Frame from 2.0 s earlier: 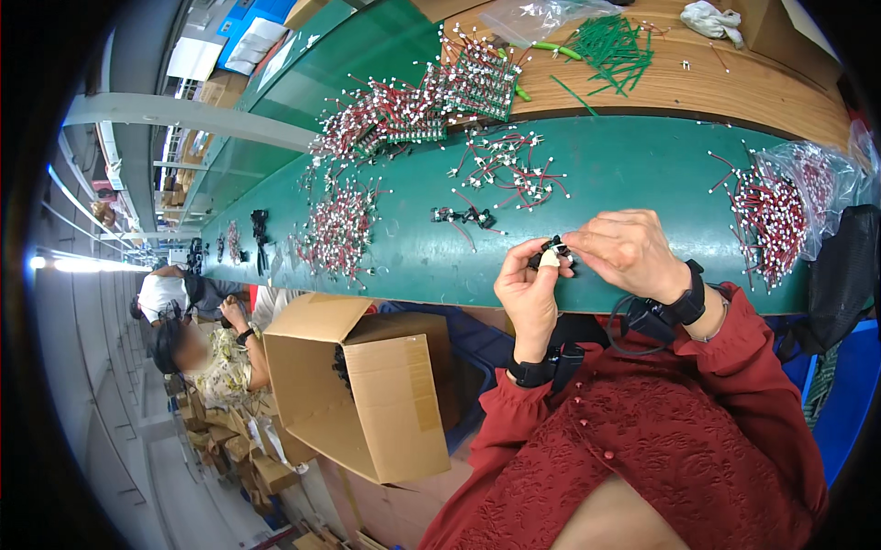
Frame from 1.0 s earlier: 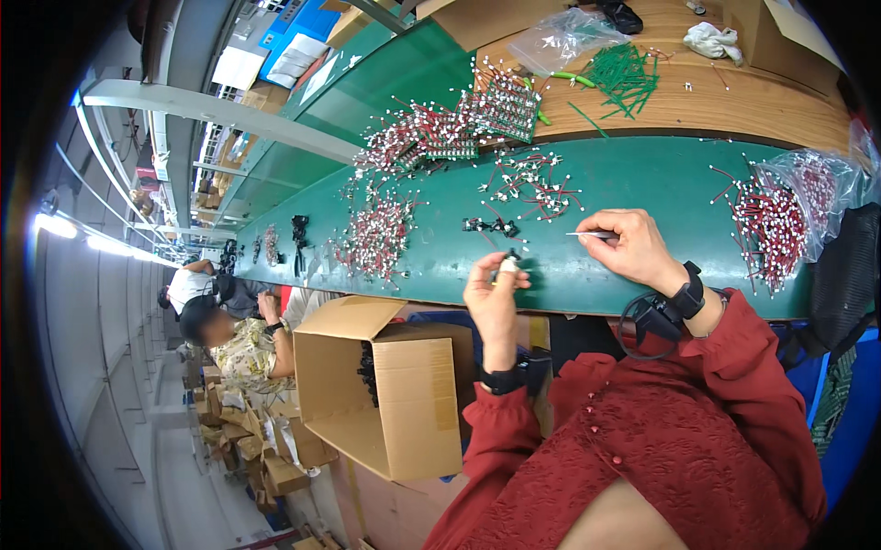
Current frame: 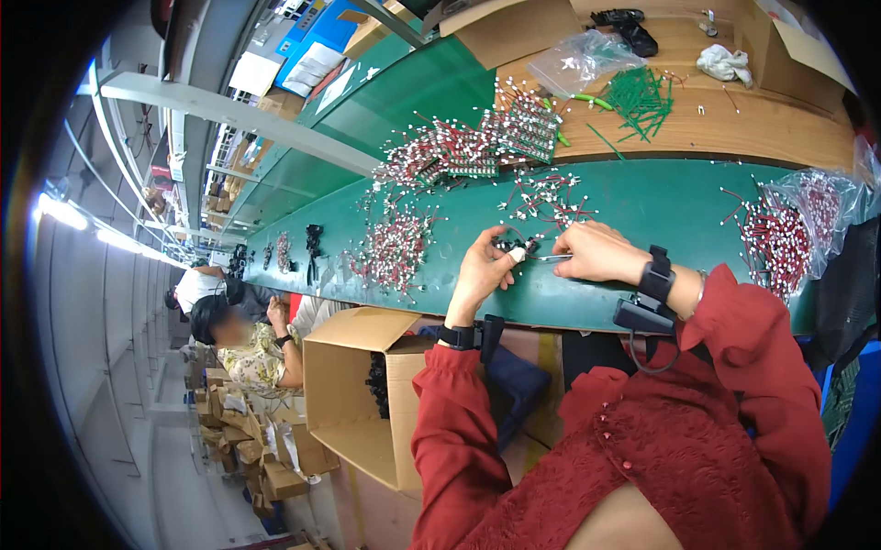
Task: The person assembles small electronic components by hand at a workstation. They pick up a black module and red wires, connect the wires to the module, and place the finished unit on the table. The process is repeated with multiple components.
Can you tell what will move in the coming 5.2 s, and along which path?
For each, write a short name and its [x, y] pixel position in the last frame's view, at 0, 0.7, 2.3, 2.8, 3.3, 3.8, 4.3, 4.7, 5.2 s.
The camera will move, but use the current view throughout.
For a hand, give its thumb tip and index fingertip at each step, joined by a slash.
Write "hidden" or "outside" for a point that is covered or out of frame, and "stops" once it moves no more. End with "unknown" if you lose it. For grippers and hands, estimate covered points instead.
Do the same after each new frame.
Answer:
metal tweezers: [556, 257] [521, 246] [440, 74] [507, 100] [597, 242] [609, 218] [584, 247] [586, 247] [580, 251]
bunch of wired black modules: [523, 246] [496, 240] hidden hidden hidden hidden hidden hidden hidden
small black module: hidden hidden hidden [512, 330] [555, 257] [550, 259] [558, 254] [560, 253] [568, 259]
left hand: [517, 253]/[506, 232] [504, 248]/[507, 244] [542, 373]/[545, 364] [518, 338]/[513, 303] [567, 257]/[552, 235] [559, 263]/[547, 236] [553, 262]/[551, 233] [556, 260]/[548, 236] [566, 269]/[553, 250]
right hand: [564, 270]/[564, 258] [526, 263]/[502, 223] [437, 90]/[435, 53] [493, 123]/[498, 120] [585, 250]/[584, 245] [602, 223]/[599, 219] [589, 252]/[581, 241] stops

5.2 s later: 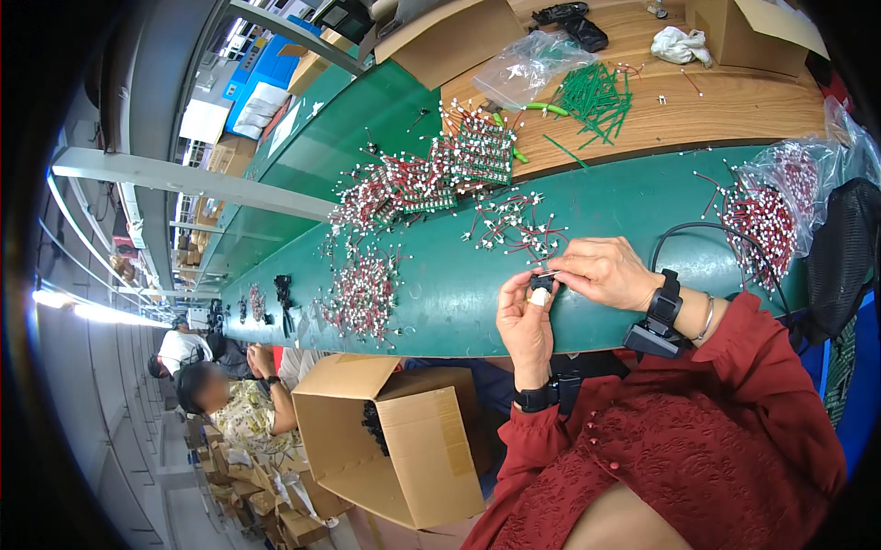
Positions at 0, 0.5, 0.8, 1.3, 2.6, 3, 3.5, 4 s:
metal tweezers: [553, 272] [557, 278] hidden hidden [577, 245] stops
small black module: [542, 282] [545, 286] [545, 286] [545, 287] [565, 277] [570, 275] [564, 270] [556, 276]
left hand: [542, 292]/[526, 274] [544, 295]/[531, 278] [544, 297]/[532, 278] [541, 295]/[531, 277] [551, 270]/[559, 261] [555, 272]/[559, 263] [548, 272]/[547, 258] [555, 286]/[532, 252]
right hand: [562, 278]/[555, 267] [567, 280]/[556, 277] [563, 280]/[552, 276] [559, 279]/[553, 282] [562, 257]/[557, 257] [560, 254]/[560, 256] [560, 254]/[559, 260] [560, 261]/[557, 259]

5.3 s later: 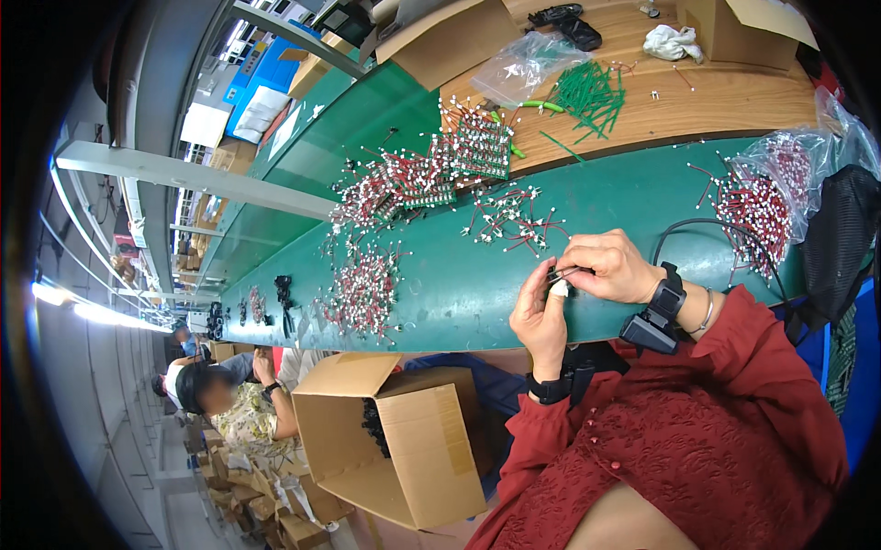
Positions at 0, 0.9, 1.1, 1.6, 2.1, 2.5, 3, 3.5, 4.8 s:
metal tweezers: [564, 272] [576, 243] [565, 267] [562, 268] [559, 269] [556, 270] [559, 272] hidden hidden
red wire with connectors: hidden [545, 248] [547, 262] [550, 293] [561, 287] [565, 290] [562, 293] [566, 300] [572, 310]
left hand: [561, 283]/[542, 260] [543, 275]/[541, 254] [541, 273]/[542, 259] [535, 279]/[533, 266] [542, 281]/[537, 266] [546, 283]/[538, 267] [541, 286]/[536, 272] [545, 290]/[539, 278] [556, 299]/[550, 283]
right hand: [569, 274]/[563, 267] [559, 252]/[558, 247] [564, 271]/[557, 262] [573, 245]/[565, 240] [563, 269]/[561, 258] [570, 273]/[566, 266] [564, 277]/[567, 276] [570, 276]/[565, 266] [573, 282]/[572, 285]

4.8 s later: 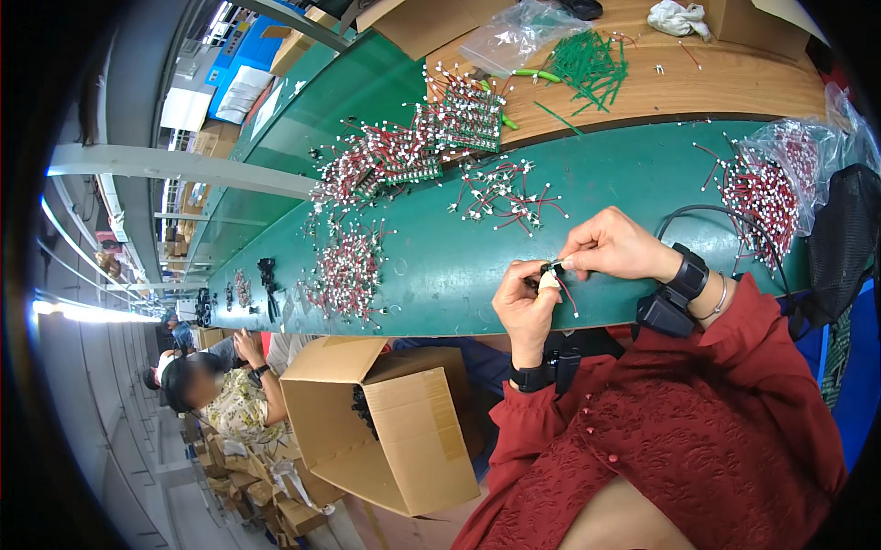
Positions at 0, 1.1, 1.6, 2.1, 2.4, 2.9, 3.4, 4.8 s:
metal tweezers: hidden hidden [558, 251] [550, 246] [554, 250] [556, 251] [549, 253] [569, 234]
small black module: [552, 269] [559, 272] [551, 259] [533, 250] [545, 249] [540, 255] [533, 254] [443, 264]
red wire with connectors: [567, 293] [573, 298] [566, 275] [551, 262] [559, 276] [542, 254] [526, 233] [452, 244]
left hand: [550, 281]/[544, 264] [548, 284]/[550, 270] [538, 262]/[537, 257] [520, 259]/[520, 242] [534, 259]/[530, 245] [531, 263]/[529, 250] [520, 255]/[522, 245] [567, 319]/[544, 300]
right hand: [570, 264]/[567, 266] [575, 270]/[580, 275] [570, 252]/[578, 248] [561, 252]/[567, 246] [564, 252]/[564, 248] [559, 253]/[562, 254] [565, 256]/[565, 250] [564, 242]/[566, 231]

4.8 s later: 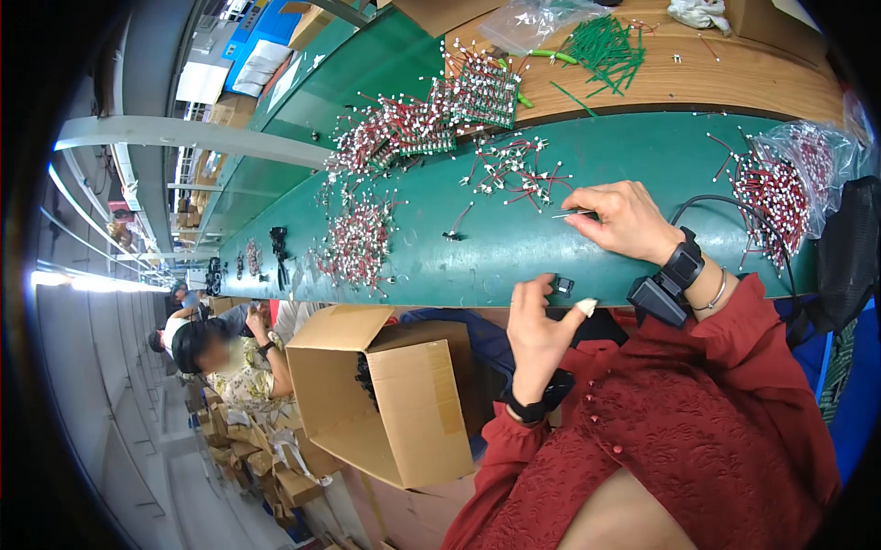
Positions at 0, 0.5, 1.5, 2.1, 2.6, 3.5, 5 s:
metal tweezers: [578, 213] [566, 221] [556, 225] [557, 229] [561, 225] [561, 202] [576, 213]
small black module: [563, 286] [528, 226] [549, 231] stops
left hand: [572, 298]/[550, 277] [523, 236]/[516, 220] [543, 241]/[536, 226] [546, 244]/[536, 233] [548, 238]/[540, 225] [535, 232]/[531, 215] [551, 244]/[538, 216]
right hand: [573, 220]/[575, 210] [568, 229]/[567, 218] [568, 234]/[563, 222] [567, 237]/[565, 230] [570, 227]/[564, 230] [568, 205]/[570, 196] [563, 224]/[557, 217]

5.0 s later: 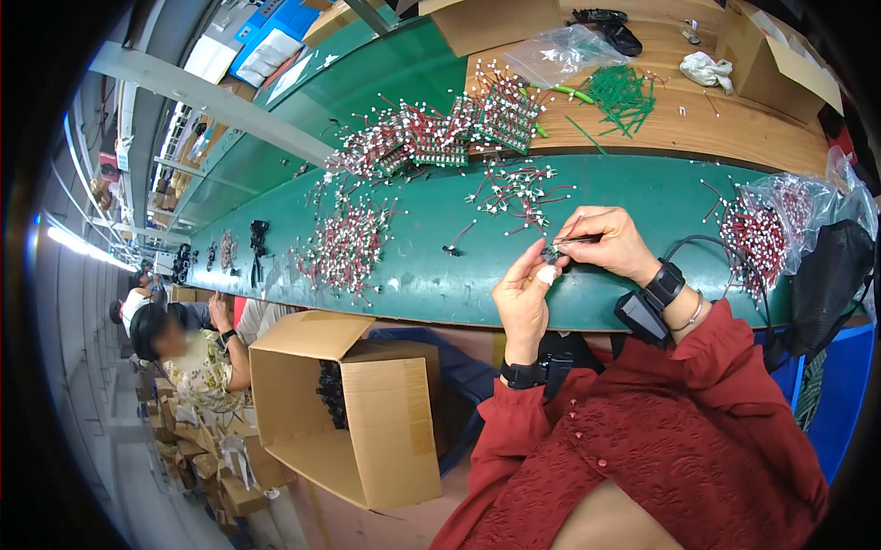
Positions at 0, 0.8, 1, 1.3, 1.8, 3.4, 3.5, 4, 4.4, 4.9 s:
red wire with connectors: [557, 243] [568, 235] [567, 235] [558, 244] [550, 259] [571, 275] [571, 275] [573, 278] [575, 281] [563, 263]
left hand: [549, 269]/[538, 241] [551, 271]/[539, 249] [547, 270]/[538, 249] [543, 269]/[536, 250] [529, 262]/[522, 248] [539, 269]/[533, 253] [540, 268]/[534, 254] [542, 271]/[536, 256] [545, 273]/[540, 258] [536, 262]/[530, 250]
right hand: [564, 249]/[560, 242] [570, 256]/[563, 248] [567, 260]/[559, 250] [563, 262]/[555, 251] [579, 260]/[568, 249] [567, 259]/[556, 248] stops

